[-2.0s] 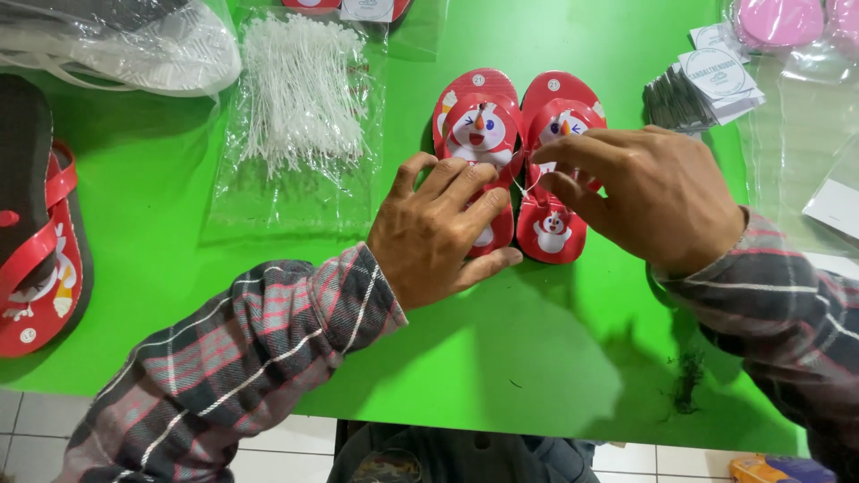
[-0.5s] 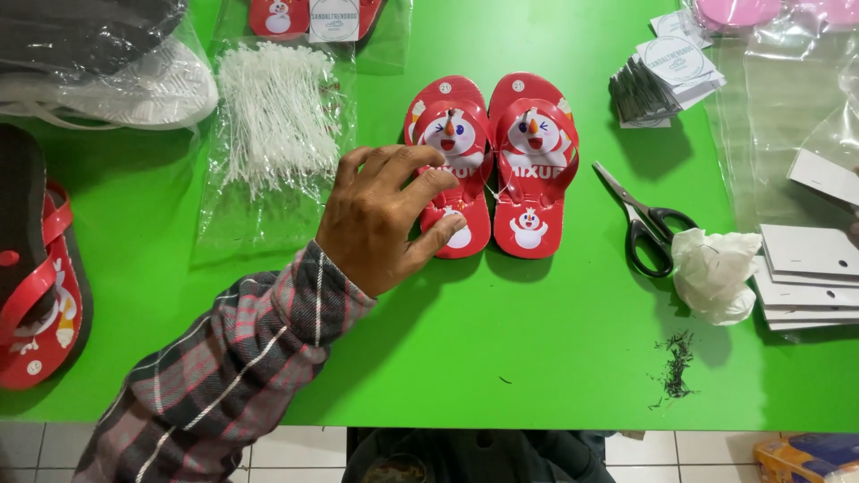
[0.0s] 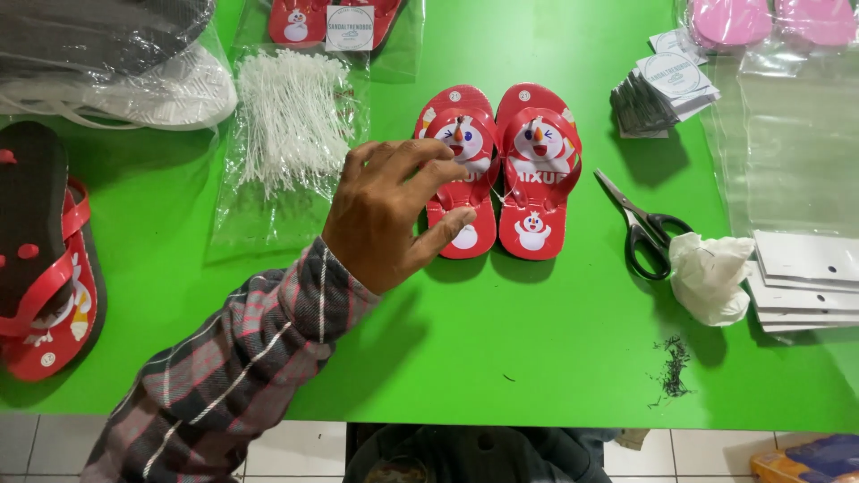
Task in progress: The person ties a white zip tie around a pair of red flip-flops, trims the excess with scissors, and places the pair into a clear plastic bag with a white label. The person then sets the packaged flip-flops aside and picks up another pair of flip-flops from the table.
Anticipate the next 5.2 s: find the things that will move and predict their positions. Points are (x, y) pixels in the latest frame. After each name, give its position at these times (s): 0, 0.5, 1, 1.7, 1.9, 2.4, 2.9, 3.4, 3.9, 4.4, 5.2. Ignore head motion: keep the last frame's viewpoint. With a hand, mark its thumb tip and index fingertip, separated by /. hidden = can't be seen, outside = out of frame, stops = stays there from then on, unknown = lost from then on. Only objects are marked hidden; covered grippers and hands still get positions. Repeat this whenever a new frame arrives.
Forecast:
pair of small red snowman flip-flops: (498, 170) (498, 170) (498, 170) (498, 170) (498, 170) (498, 170) (498, 170) (505, 176) (585, 190) (554, 182) (532, 191)
clear plastic bag with white header: hidden (702, 86) (574, 123) (627, 29) (613, 71) (585, 122) (462, 83) (438, 71) (445, 78) (496, 85) (474, 127)
left hand: (473, 210)/(463, 173) (730, 221)/(628, 3) (515, 140)/outside (451, 28)/outside (621, 102)/(604, 104) (662, 264)/(639, 262) (356, 41)/(368, 89) (357, 46)/(373, 26) (382, 65)/(425, 9) (516, 115)/(507, 128) (560, 145)/(553, 176)

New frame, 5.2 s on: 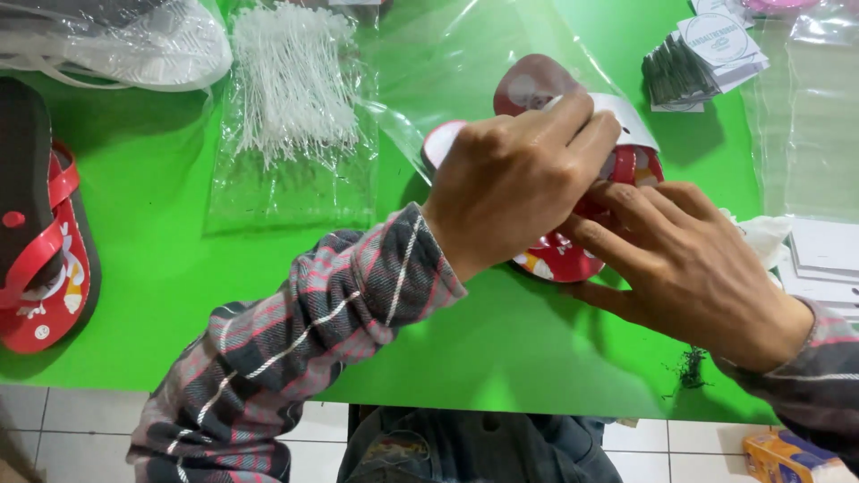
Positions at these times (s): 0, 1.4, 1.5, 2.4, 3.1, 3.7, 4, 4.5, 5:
pair of small red snowman flip-flops: (550, 168) (495, 121) (495, 121) (507, 117) (507, 118) (522, 77) (524, 82) (528, 87) (517, 94)
clear plastic bag with white header: (497, 87) (508, 118) (508, 118) (513, 114) (513, 119) (535, 117) (541, 120) (538, 120) (533, 118)
left hand: (589, 114)/(579, 151) (586, 193)/(595, 194) (587, 193)/(595, 194) (587, 192)/(593, 190) (600, 201)/(594, 205) (614, 234)/(612, 240) (606, 209)/(625, 190) (603, 236)/(635, 209) (599, 225)/(622, 206)
right hand: (572, 295)/(562, 219) (590, 212)/(593, 237) (585, 209)/(586, 220) (596, 217)/(595, 234) (553, 289)/(535, 263) (535, 238)/(539, 208) (500, 212)/(514, 141) (486, 171)/(497, 106) (527, 177)/(530, 136)

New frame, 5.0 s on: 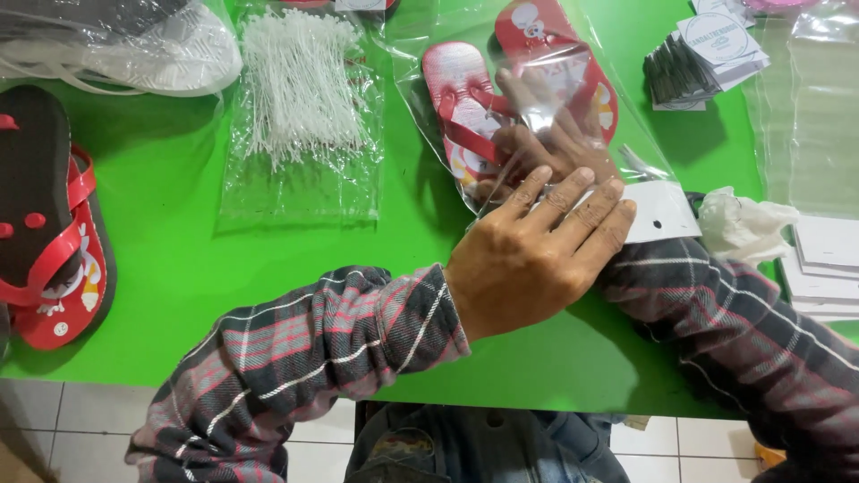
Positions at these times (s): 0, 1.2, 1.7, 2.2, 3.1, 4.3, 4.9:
pair of small red snowman flip-flops: (521, 97) (519, 83) (519, 83) (509, 91) stops
white square logo label: (719, 39) (719, 39) (719, 39) (719, 39) (719, 39) (613, 312) (651, 295)
left hand: (602, 225)/(625, 207) (604, 242)/(630, 216) (601, 236)/(627, 209) (597, 241)/(630, 213) (589, 239)/(613, 209) (593, 203)/(569, 210) (636, 254)/(658, 250)
right hand: (531, 178)/(534, 138) (515, 181)/(491, 151) (571, 183)/(552, 138) (554, 192)/(543, 138) (714, 64)/(731, 34) (642, 322)/(643, 310) (649, 282)/(661, 265)

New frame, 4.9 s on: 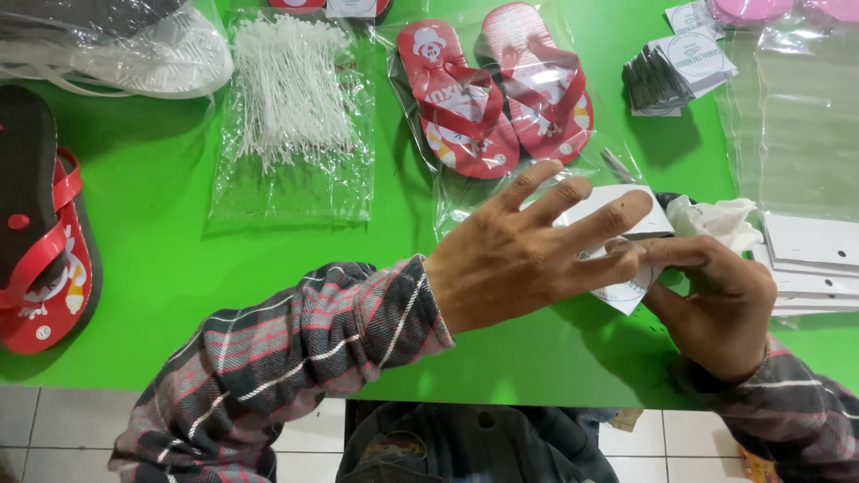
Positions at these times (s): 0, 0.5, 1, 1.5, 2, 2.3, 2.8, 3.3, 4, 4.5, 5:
clear plastic bag with white header: (517, 127) (519, 127) (515, 128) (514, 123) (506, 116) (504, 116) (504, 114) (505, 116) (502, 118) (508, 129) (500, 136)
white square logo label: (627, 279) (622, 272) (566, 203) (529, 158) (455, 110) (448, 101) (443, 94) (440, 92) (442, 90) (447, 97) (452, 99)
left hand: (615, 245)/(634, 240) (610, 243)/(618, 209) (598, 232)/(593, 227) (615, 223)/(599, 228) (609, 216)/(597, 232) (606, 213)/(600, 229) (607, 222)/(596, 237) (603, 226)/(594, 243) (602, 223)/(593, 239) (561, 252)/(566, 197) (485, 281)/(499, 235)
right hand: (629, 275)/(639, 258) (618, 272)/(615, 256) (617, 296)/(583, 278) (584, 253)/(579, 254) (532, 198)/(530, 183) (490, 179)/(491, 149) (436, 142)/(438, 84) (474, 133)/(435, 86) (463, 142)/(432, 79) (553, 332)/(557, 304) (581, 275)/(548, 219)

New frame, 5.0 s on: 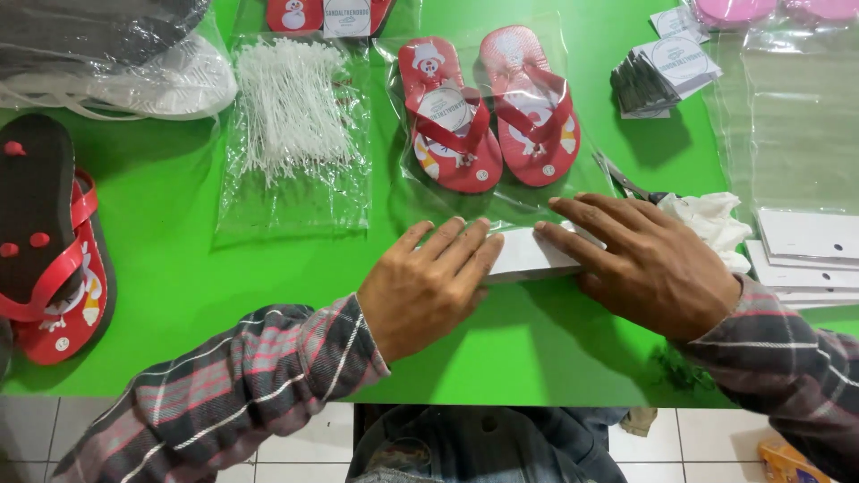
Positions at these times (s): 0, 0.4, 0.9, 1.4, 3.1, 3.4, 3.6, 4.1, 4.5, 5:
pair of small red snowman flip-flops: (489, 110) (488, 112) (491, 133) (505, 144) (561, 186) (518, 164) (507, 154) (514, 146) (507, 170) (509, 212)
clear plastic bag with white header: (494, 145) (491, 143) (512, 162) (546, 186) (577, 145) (544, 133) (531, 118) (519, 113) (509, 141) (506, 192)
white square logo label: (446, 111) (445, 114) (449, 144) (461, 149) (585, 244) (555, 215) (553, 193) (565, 180) (563, 196) (563, 223)
left hand: (484, 286)/(496, 240) (438, 239)/(446, 234) (468, 272)/(468, 215) (428, 184)/(438, 155) (485, 6)/outside outside/(488, 1) outside outside (379, 16)/(378, 21) (404, 113)/(370, 81)
right hand: (580, 277)/(544, 223) (597, 243)/(570, 213) (543, 276)/(526, 254) (589, 273)/(564, 246) unknown

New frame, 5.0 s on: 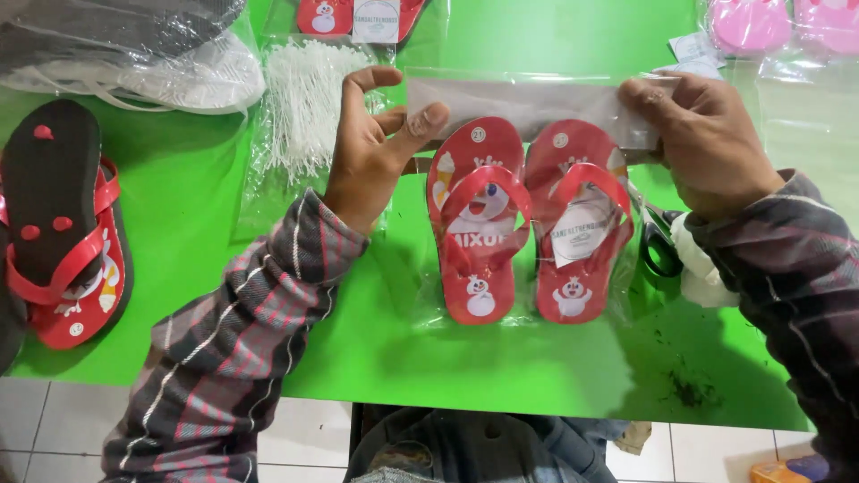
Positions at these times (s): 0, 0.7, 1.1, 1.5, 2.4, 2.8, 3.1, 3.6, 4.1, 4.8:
pair of small red snowman flip-flops: (529, 219) (516, 239) (528, 240) (546, 235) (517, 228) (503, 223) (497, 226) (498, 179) (510, 126) (528, 56)
clear plastic bag with white header: (529, 199) (517, 218) (527, 221) (545, 215) (522, 207) (506, 206) (497, 214) (499, 166) (514, 113) (530, 53)
white square logo label: (582, 232) (569, 251) (580, 251) (598, 248) (563, 251) (550, 235) (541, 228) (541, 178) (551, 129) (566, 54)
left hand: (438, 115)/(403, 82) (417, 132)/(447, 146) (443, 151)/(435, 143) (465, 202)/(429, 120) (431, 150)/(432, 136) (424, 142)/(423, 139) (427, 147)/(422, 147) (440, 157)/(410, 109) (451, 170)/(425, 112) (461, 184)/(437, 120)
right hand: (634, 85)/(627, 107) (636, 97)/(623, 118) (649, 83)/(638, 107) (673, 76)/(657, 96) (673, 127)/(650, 102) (613, 192)/(634, 112) (505, 347)/(482, 263) (506, 281)/(481, 222) (505, 215)/(488, 160) (541, 123)/(497, 78)

